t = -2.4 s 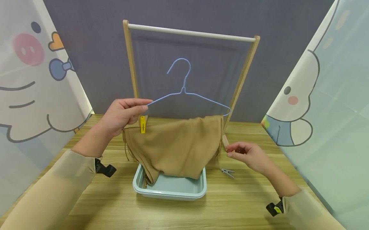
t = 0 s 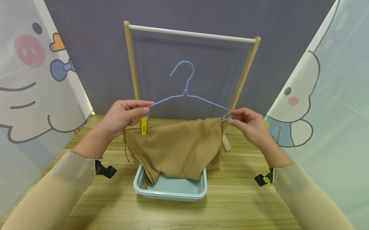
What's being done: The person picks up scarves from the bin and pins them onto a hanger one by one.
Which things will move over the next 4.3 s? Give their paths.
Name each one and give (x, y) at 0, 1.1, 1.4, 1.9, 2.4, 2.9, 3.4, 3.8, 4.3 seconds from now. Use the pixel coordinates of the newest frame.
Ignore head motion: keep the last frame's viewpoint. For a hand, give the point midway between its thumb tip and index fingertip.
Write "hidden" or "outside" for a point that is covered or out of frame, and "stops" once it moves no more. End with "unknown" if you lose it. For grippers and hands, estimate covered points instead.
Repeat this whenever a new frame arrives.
blue wire hanger: (186, 96) (190, 101) (189, 99) (188, 100) (188, 102) (188, 100) (201, 79) (219, 62) (230, 60)
tan scarf: (176, 148) (177, 149) (176, 149) (176, 151) (177, 153) (179, 154) (187, 140) (198, 124) (214, 115)
grey clothespin: (227, 118) (218, 119) (217, 119) (217, 122) (219, 128) (223, 130) (232, 118) (246, 105) (254, 101)
yellow clothespin: (144, 126) (145, 125) (145, 125) (144, 126) (144, 126) (145, 127) (156, 101) (171, 79) (189, 76)
left hand: (148, 107) (147, 110) (148, 109) (148, 110) (149, 110) (150, 109) (145, 110) (150, 118) (153, 122)
right hand: (231, 118) (221, 119) (219, 116) (232, 114) (223, 115) (224, 114) (239, 97) (257, 83) (265, 79)

